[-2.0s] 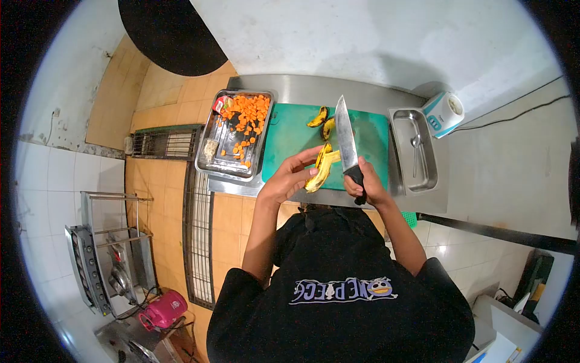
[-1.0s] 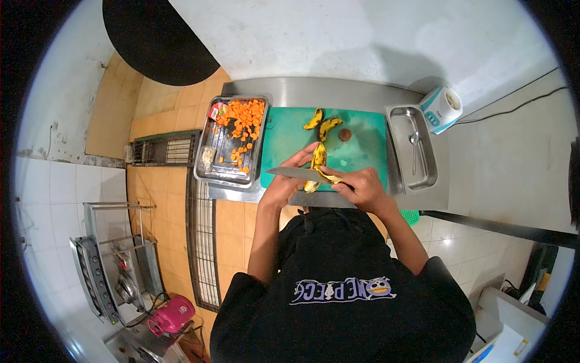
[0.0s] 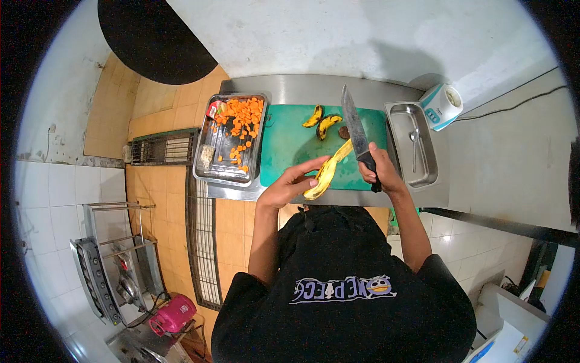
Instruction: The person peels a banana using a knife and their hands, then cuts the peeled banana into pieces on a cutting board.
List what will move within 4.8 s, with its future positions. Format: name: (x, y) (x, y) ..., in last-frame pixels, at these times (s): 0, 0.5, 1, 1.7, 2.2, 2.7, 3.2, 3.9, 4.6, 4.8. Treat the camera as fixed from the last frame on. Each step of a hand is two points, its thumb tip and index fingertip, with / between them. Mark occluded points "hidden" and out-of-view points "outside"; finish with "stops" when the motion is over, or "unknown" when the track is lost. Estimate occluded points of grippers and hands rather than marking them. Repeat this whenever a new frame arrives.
partly peeled banana: (323, 180) (328, 181) (307, 167) (306, 149) (303, 158) (298, 157) (296, 159) (296, 159) (288, 159) (288, 159)
black-handled kitchen knife: (358, 135) (362, 136) (379, 135) (317, 165) (317, 162) (316, 163) (322, 161) stops
wide spotted banana peel strip: (343, 151) (349, 151) (365, 136) (347, 152) stops
left hand: (318, 182)/(327, 158) (322, 185)/(332, 162) (303, 171)/(304, 149) (305, 158)/(298, 139) (312, 166)/(294, 150) (309, 164)/(289, 153) (308, 165)/(286, 156) (307, 166)/(284, 157) (299, 166)/(275, 157) (299, 165)/(275, 157)
right hand: (372, 141)/(375, 172) (375, 141)/(376, 172) (380, 145)/(377, 159) (332, 184)/(333, 155) (332, 183)/(336, 153) (332, 183)/(335, 155) (334, 180)/(337, 154) (333, 182)/(336, 157) stops

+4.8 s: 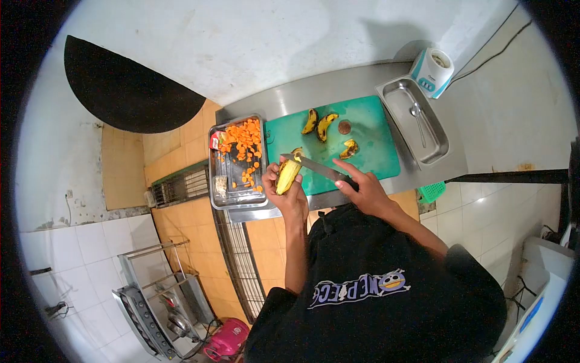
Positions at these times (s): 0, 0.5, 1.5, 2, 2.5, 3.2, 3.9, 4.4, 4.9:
partly peeled banana: (288, 173) (285, 174) (297, 174) (313, 171) (303, 161) (306, 164) (313, 165) (317, 165) (316, 169)
black-handled kitchen knife: (322, 170) (322, 171) (326, 170) (334, 141) (322, 160) (329, 160) (322, 162) stops
left hand: (301, 177)/(276, 175) (298, 176)/(272, 178) (309, 178)/(285, 177) (321, 181)/(302, 167) (301, 164)/(294, 147) (309, 165)/(284, 154) (306, 165)/(293, 157) (307, 162)/(302, 153) (323, 170)/(311, 151)
right hand: (338, 185)/(336, 160) (338, 185)/(337, 159) (343, 184)/(343, 160) (351, 164)/(350, 145) (340, 177)/(334, 161) (343, 176)/(328, 161) (343, 181)/(330, 160) (343, 178)/(331, 164) (343, 176)/(329, 174)

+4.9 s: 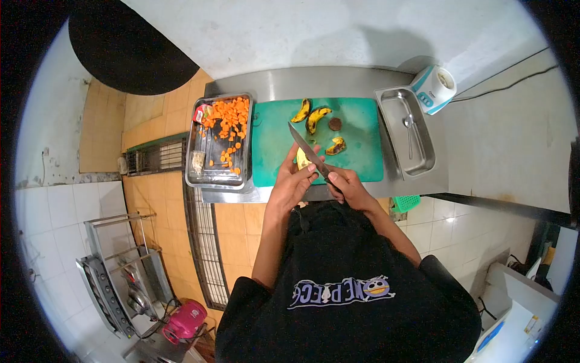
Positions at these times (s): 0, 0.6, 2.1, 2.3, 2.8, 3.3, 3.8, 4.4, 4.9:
partly peeled banana: (304, 161) (302, 168) (300, 179) (298, 180) (301, 183) (297, 177) (304, 167) (306, 173) (297, 175)
black-handled kitchen knife: (312, 155) (322, 148) (356, 122) (355, 121) (362, 117) (339, 129) (325, 153) (322, 147) (330, 131)
narrow spotted banana peel strip: hidden (313, 163) (330, 145) (328, 145) (334, 143) (324, 145) hidden hidden (339, 129)
left hand: (311, 164)/(301, 141) (301, 167)/(306, 144) (294, 173)/(309, 155) (290, 172)/(307, 156) (295, 174)/(312, 159) (289, 162)/(308, 151) (297, 152)/(312, 145) (306, 159)/(311, 151) (292, 161)/(303, 154)
right hand: (330, 172)/(315, 168) (338, 163)/(324, 169) (369, 129)/(365, 157) (367, 128)/(365, 153) (373, 124)/(348, 124) (351, 134)/(350, 156) (337, 158)/(319, 173) (335, 153)/(323, 172) (340, 141)/(336, 155)

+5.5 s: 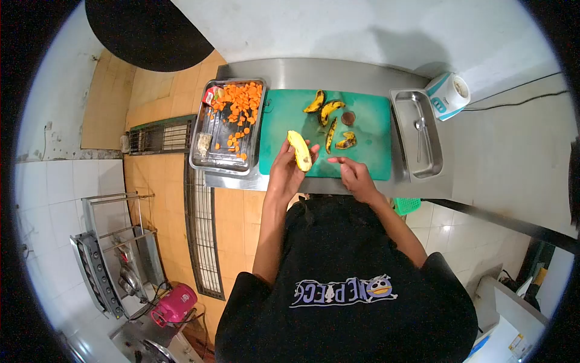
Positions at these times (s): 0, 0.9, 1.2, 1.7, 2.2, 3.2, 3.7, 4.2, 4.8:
partly peeled banana: (300, 150) (319, 153) (319, 152) (318, 147) (319, 143) (311, 144) (310, 143) (309, 144) (293, 142)
black-handled kitchen knife: (338, 147) (323, 193) (320, 194) (319, 183) (319, 178) (327, 176) (326, 176) (322, 175) (343, 173)
left hand: (292, 145)/(300, 135) (309, 155)/(306, 135) (309, 156)/(304, 132) (309, 149)/(302, 126) (309, 144)/(303, 123) (300, 146)/(296, 126) (299, 146)/(295, 126) (297, 148)/(292, 128) (281, 141)/(279, 124)
right hand: (338, 165)/(330, 159) (343, 199)/(335, 166) (343, 200)/(337, 162) (343, 193)/(340, 150) (345, 189)/(341, 146) (349, 187)/(346, 146) (351, 188)/(349, 150) (348, 186)/(344, 149) (364, 190)/(362, 166)

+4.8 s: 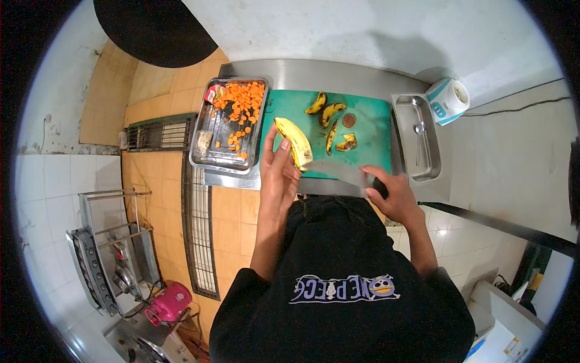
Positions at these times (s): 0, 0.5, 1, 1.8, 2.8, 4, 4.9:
partly peeled banana: (296, 142) (297, 142) (304, 144) (288, 134) (287, 133) (309, 140) (313, 147)
black-handled kitchen knife: (345, 173) (348, 173) (347, 165) (343, 167) (332, 162) (317, 171) (322, 173)
left hand: (285, 140)/(283, 124) (290, 144)/(272, 123) (293, 144)/(275, 122) (283, 139)/(264, 118) (282, 139)/(263, 119) (299, 146)/(292, 124) (299, 149)/(298, 127)
right hand: (365, 191)/(364, 167) (367, 193)/(367, 169) (364, 187)/(365, 162) (362, 185)/(362, 161) (352, 184)/(352, 157) (342, 186)/(339, 158) (346, 187)/(342, 159)

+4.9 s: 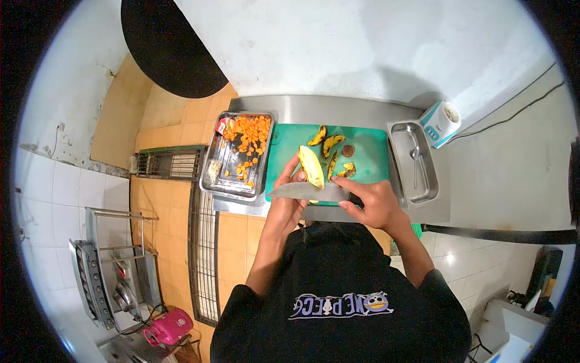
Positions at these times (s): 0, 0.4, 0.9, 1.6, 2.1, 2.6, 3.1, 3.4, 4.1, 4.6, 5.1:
partly peeled banana: (313, 171) (313, 173) (316, 175) (317, 177) (318, 178) (318, 181) (319, 184) (320, 186) (319, 190) (291, 178) (294, 182)
black-handled kitchen knife: (320, 191) (324, 188) (326, 186) (326, 184) (325, 181) (322, 179) (324, 176) (325, 174) (329, 168) (325, 146) (334, 157)
thin pale banana sliver: hidden hidden hidden hidden hidden hidden (322, 168) (323, 169) (328, 172) (321, 151) (326, 157)
left hand: (300, 172)/(299, 154) (301, 172)/(305, 155) (307, 176)/(308, 157) (309, 179)/(312, 161) (309, 179)/(314, 162) (308, 183)/(312, 165) (310, 185)/(317, 172) (309, 184)/(320, 177) (310, 185)/(318, 175) (286, 178)/(289, 165) (288, 181)/(288, 169)
right hand: (342, 204)/(337, 179) (342, 203)/(338, 177) (347, 199)/(342, 176) (346, 198)/(341, 173) (346, 194)/(340, 169) (346, 191)/(338, 166) (347, 188)/(339, 163) (347, 186)/(339, 162) (350, 179)/(342, 157) (339, 160)/(341, 146) (356, 170)/(348, 162)

